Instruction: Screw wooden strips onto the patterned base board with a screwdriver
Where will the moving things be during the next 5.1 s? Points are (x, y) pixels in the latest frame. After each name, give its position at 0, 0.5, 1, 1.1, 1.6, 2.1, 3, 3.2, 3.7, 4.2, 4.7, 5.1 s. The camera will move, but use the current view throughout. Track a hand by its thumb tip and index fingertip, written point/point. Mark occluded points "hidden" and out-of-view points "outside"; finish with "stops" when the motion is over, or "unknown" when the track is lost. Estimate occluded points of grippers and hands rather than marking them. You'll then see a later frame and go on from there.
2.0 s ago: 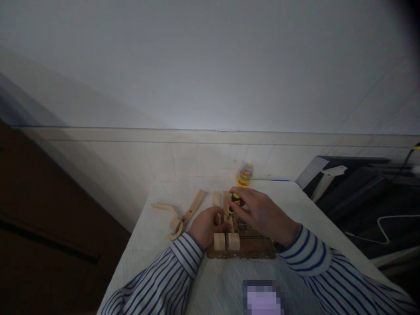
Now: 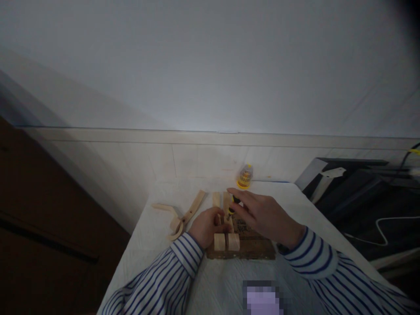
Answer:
left hand: (232, 229)/(225, 218) (232, 229)/(225, 219) (232, 229)/(225, 219) (233, 229)/(225, 219) (232, 229)/(225, 219) (232, 229)/(225, 219) (231, 229)/(225, 219) (231, 229)/(224, 219) (231, 228)/(225, 218) (232, 229)/(225, 219) (228, 228)/(224, 208) (229, 227)/(228, 207)

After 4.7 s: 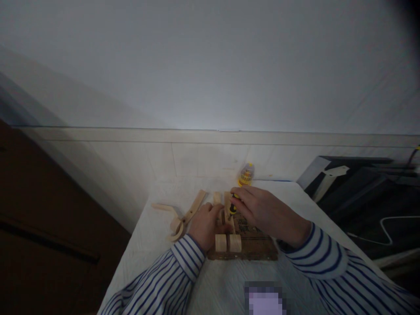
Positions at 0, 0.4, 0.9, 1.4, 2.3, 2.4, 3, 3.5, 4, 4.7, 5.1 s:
right hand: (232, 202)/(231, 200) (233, 202)/(231, 199) (232, 202)/(232, 199) (232, 202)/(232, 201) (239, 205)/(225, 193) (239, 205)/(225, 193) (235, 206)/(224, 194) (235, 203)/(230, 196) (238, 204)/(226, 196) (238, 206)/(233, 196) (238, 205)/(234, 197)

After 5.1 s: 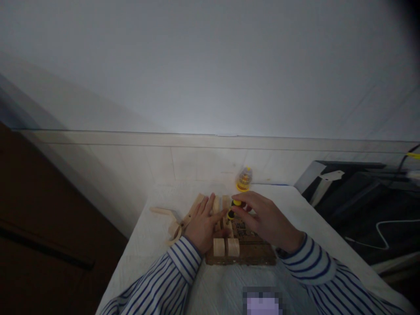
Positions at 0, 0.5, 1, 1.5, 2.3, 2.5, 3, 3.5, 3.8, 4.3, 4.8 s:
left hand: (228, 234)/(228, 209) (228, 234)/(227, 210) (228, 235)/(228, 210) (226, 230)/(227, 209) (234, 211)/(233, 212) (234, 212)/(232, 213) (238, 216)/(235, 213) (235, 214)/(235, 214) stops
right hand: (235, 209)/(232, 201) (232, 210)/(223, 202) (233, 209)/(230, 203) (233, 210)/(231, 204) (234, 207)/(232, 203) (236, 207)/(233, 197) (239, 204)/(232, 199) (236, 204)/(234, 199) (235, 205)/(234, 201) (236, 207)/(230, 195) (235, 208)/(226, 200)

